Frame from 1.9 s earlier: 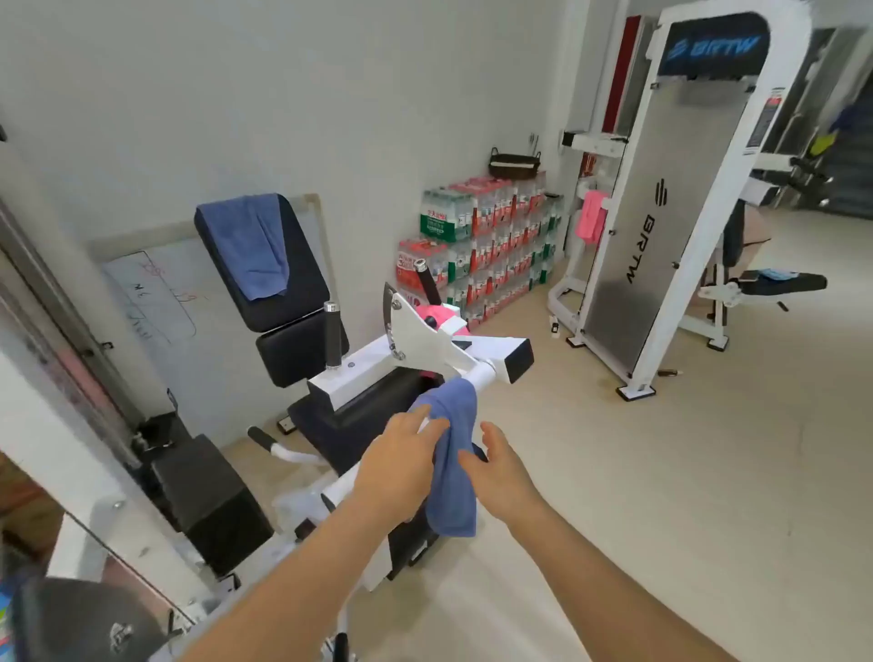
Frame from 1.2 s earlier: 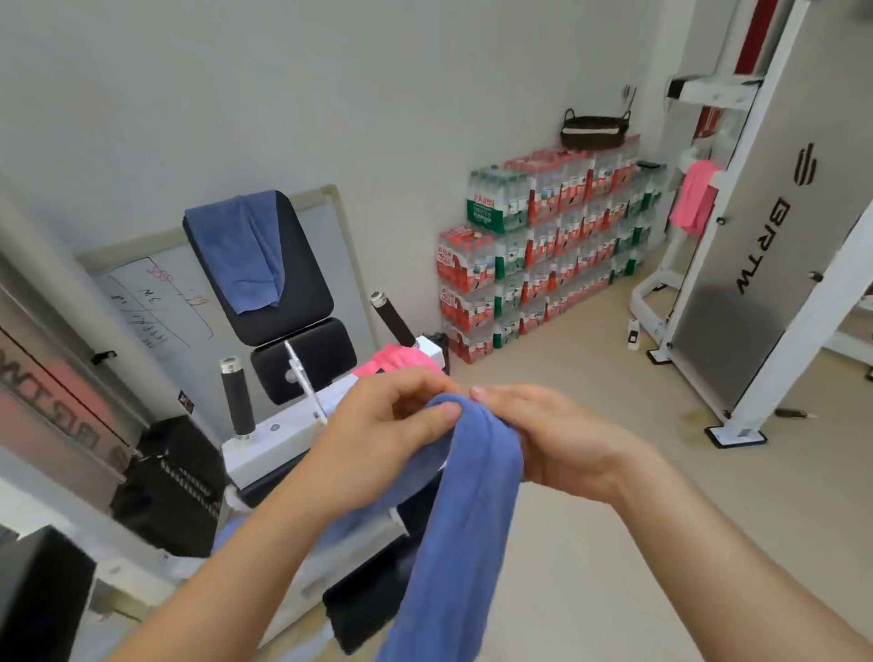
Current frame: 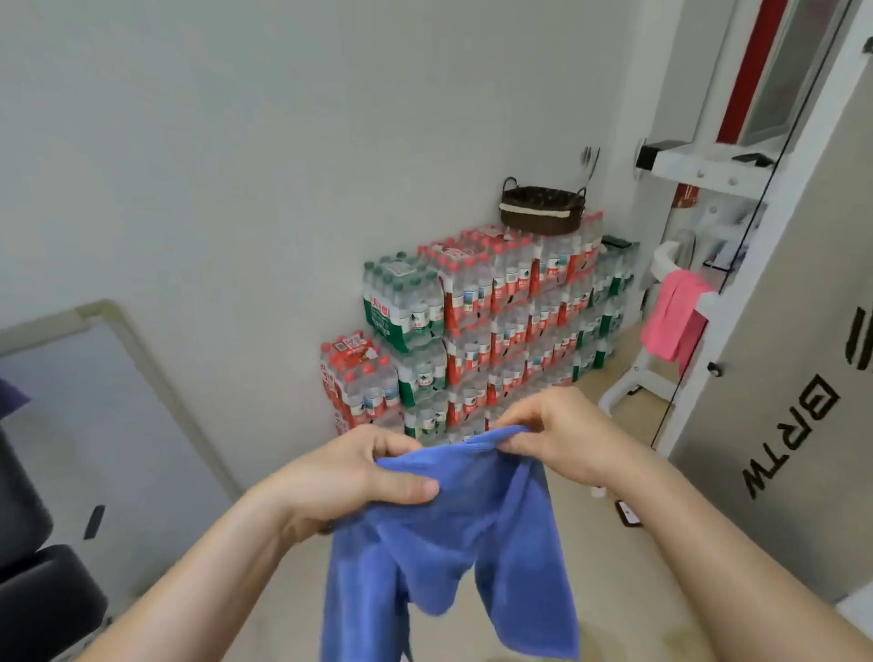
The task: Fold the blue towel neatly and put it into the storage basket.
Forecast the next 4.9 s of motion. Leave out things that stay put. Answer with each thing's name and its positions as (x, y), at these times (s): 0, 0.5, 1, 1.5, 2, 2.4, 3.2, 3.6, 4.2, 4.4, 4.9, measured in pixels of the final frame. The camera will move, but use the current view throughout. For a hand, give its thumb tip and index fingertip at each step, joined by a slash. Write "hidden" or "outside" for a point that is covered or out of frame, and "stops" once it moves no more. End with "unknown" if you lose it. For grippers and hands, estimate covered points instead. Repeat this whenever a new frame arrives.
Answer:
blue towel: (450, 525) (492, 318) (450, 259) (437, 267) (441, 273) (439, 279) (449, 257) (464, 261) (446, 254) stops
left hand: (441, 496)/(438, 489) (491, 266)/(506, 255) (407, 247)/(403, 243) (349, 253)/(353, 247) (402, 264)/(395, 261) (390, 273)/(389, 271) (450, 202)/(450, 203) (468, 213)/(469, 212) (492, 230)/(491, 227) (498, 232)/(494, 229) (464, 230)/(462, 233)
right hand: (503, 441)/(490, 447) (508, 276)/(501, 269) (479, 226)/(484, 227) (459, 223)/(467, 223) (442, 232)/(447, 233) (482, 223)/(485, 221) (481, 228)/(481, 228) (512, 228)/(518, 226) (507, 234)/(507, 234) (500, 239)/(506, 238) (479, 225)/(482, 234)

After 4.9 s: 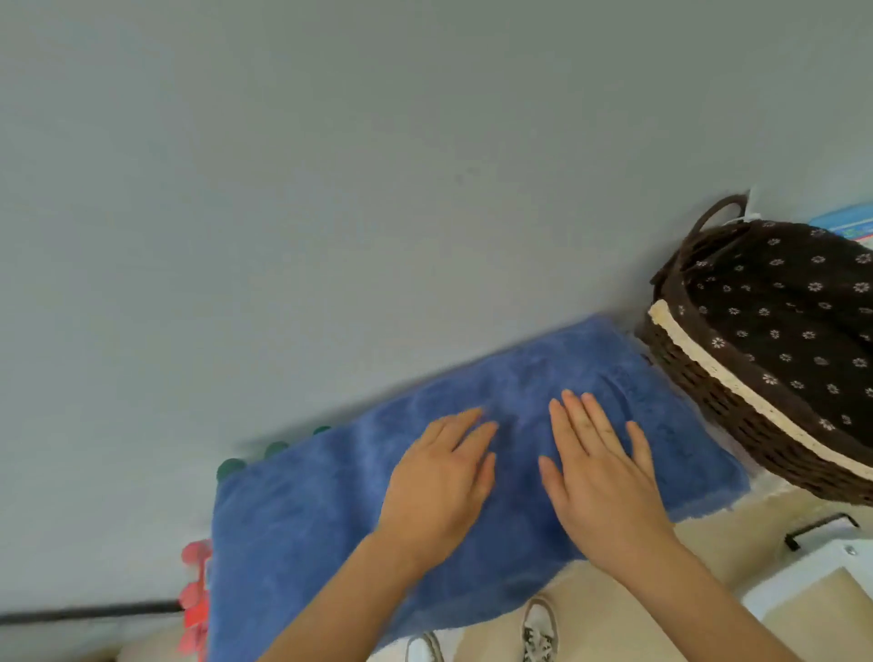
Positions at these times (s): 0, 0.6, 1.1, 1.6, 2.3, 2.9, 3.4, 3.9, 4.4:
blue towel: (443, 485) (443, 485) (418, 504) (382, 518) (445, 493) (530, 491) (527, 468) (526, 462) (533, 480)
left hand: (489, 456)/(490, 431) (211, 495)/(214, 481) (198, 470)/(193, 483) (164, 504)/(178, 488) (171, 432)/(183, 419) (402, 361)/(410, 356) (502, 371)/(515, 368) (518, 364)/(535, 356) (547, 352)/(562, 346)
right hand: (548, 439)/(562, 417) (259, 524)/(289, 482) (246, 498)/(281, 446) (140, 538)/(173, 511) (381, 635)/(344, 629) (685, 555)/(672, 569) (604, 359)/(606, 342) (578, 333)/(583, 352) (556, 349)/(535, 338)

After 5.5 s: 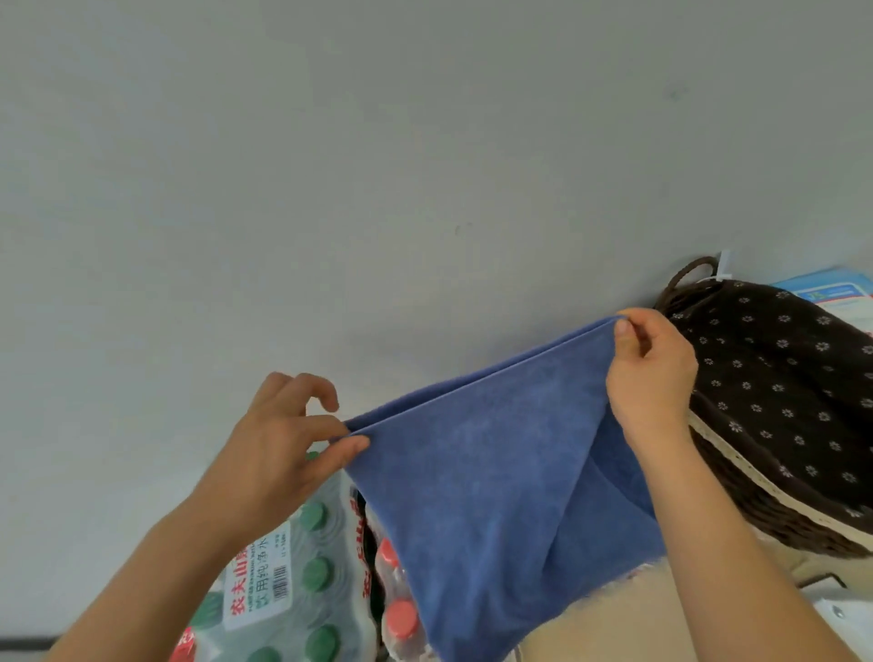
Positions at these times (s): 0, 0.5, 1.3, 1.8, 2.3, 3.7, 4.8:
blue towel: (511, 478) outside (332, 618) (304, 608) (343, 584) (347, 570) (343, 574)
left hand: (360, 436)/(347, 453) outside outside (162, 661)/outside (222, 502)/(234, 478) (231, 493)/(227, 491) (208, 493)/(225, 489)
right hand: (623, 321)/(609, 318) (755, 478)/(724, 457) (253, 439)/(254, 456) (323, 459)/(306, 445) (428, 479)/(424, 490) (430, 450)/(419, 445) (432, 447)/(428, 446)

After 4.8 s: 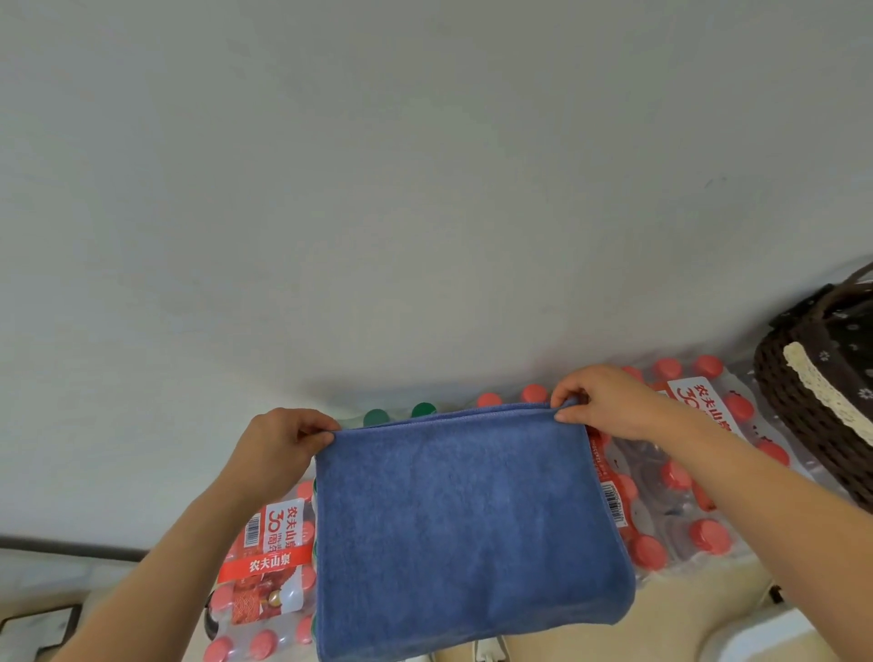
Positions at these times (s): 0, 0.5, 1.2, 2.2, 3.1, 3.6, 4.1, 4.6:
blue towel: (467, 530) (469, 525) (719, 392) (701, 572) (614, 474) (614, 475) (613, 476) (627, 370)
left hand: (323, 431)/(339, 430) (311, 422)/(330, 425) (437, 451)/(468, 429) outside (487, 436)/(504, 438) (494, 436)/(493, 442) (496, 439)/(487, 440) (512, 383)/(518, 377)
right hand: (556, 416)/(550, 414) (573, 402)/(568, 398) outside outside (699, 391)/(693, 389) (688, 396)/(668, 379) (689, 400)/(682, 391) (759, 336)/(749, 314)

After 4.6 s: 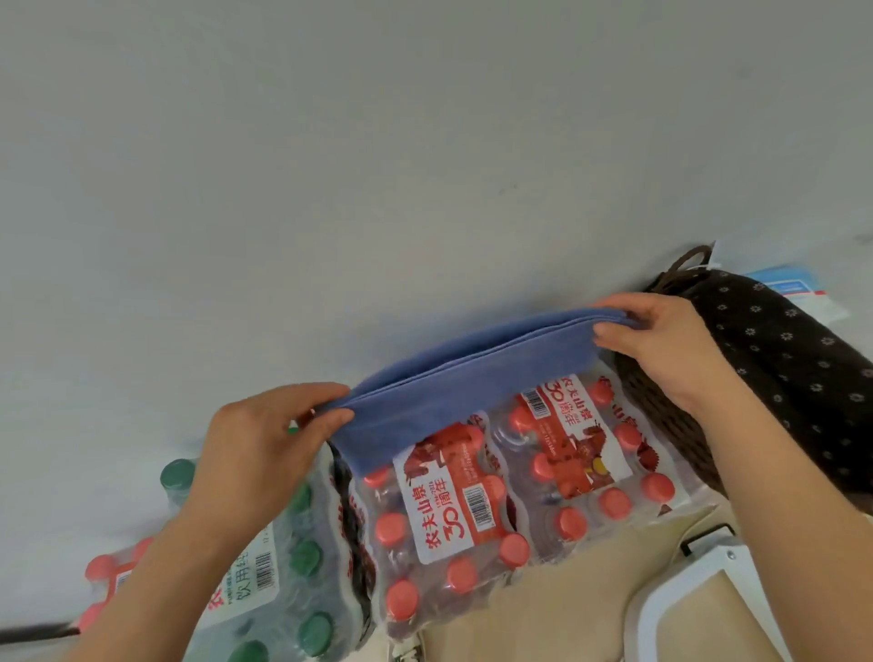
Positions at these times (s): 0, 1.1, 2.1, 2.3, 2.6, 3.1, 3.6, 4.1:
blue towel: (471, 375) (520, 488) (340, 558) (265, 588) (242, 595) (245, 594) (152, 642) (214, 575)
left hand: (345, 404)/(353, 398) (383, 531)/(375, 519) (156, 629)/(173, 540) (60, 659)/(84, 570) (55, 634)/(76, 597) outside/(84, 660) (87, 620)/(112, 604) (184, 500)/(181, 492)
right hand: (595, 328)/(586, 308) (499, 518)/(483, 449) outside/(214, 568) outside/(120, 618) outside/(61, 627) outside (194, 612)/(187, 618) (254, 504)/(268, 497)

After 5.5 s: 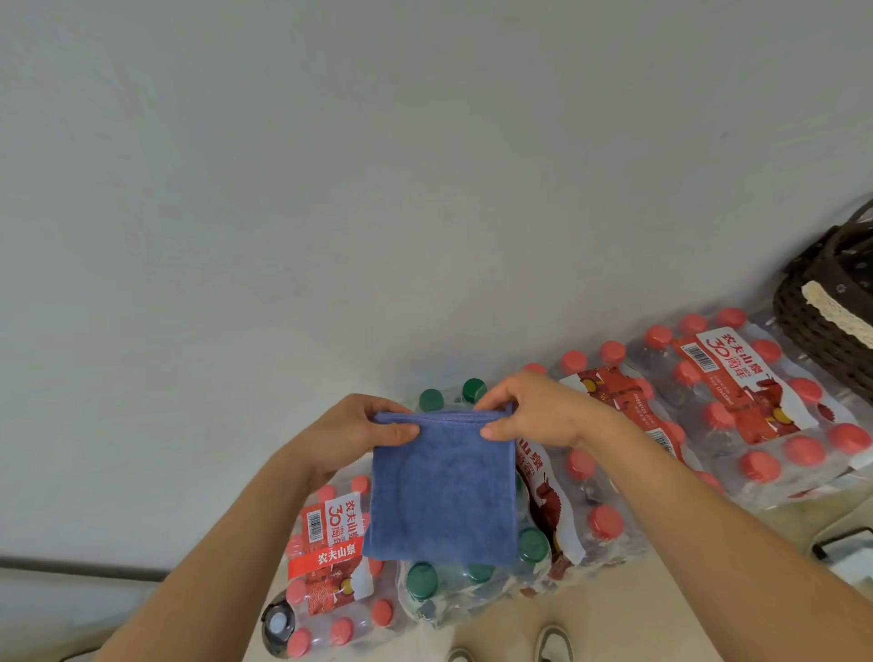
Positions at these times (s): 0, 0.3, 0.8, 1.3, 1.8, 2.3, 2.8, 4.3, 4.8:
blue towel: (443, 489) (431, 375) (435, 508) (441, 514) (441, 514) (441, 514) (444, 507) (449, 530) (447, 509)
left hand: (421, 438)/(422, 433) (375, 446)/(399, 424) (426, 596)/(448, 543) (380, 459)/(363, 449) (373, 480)/(380, 474) (414, 523)/(417, 497) (424, 604)/(441, 555) (416, 516)/(392, 509) (428, 552)/(419, 527)
right hand: (481, 433)/(467, 421) (499, 414)/(476, 397) (452, 517)/(436, 482) (432, 534)/(432, 476) (431, 553)/(417, 484) (483, 570)/(448, 529) (512, 561)/(477, 538) (489, 517)/(472, 488) (513, 539)/(478, 504)

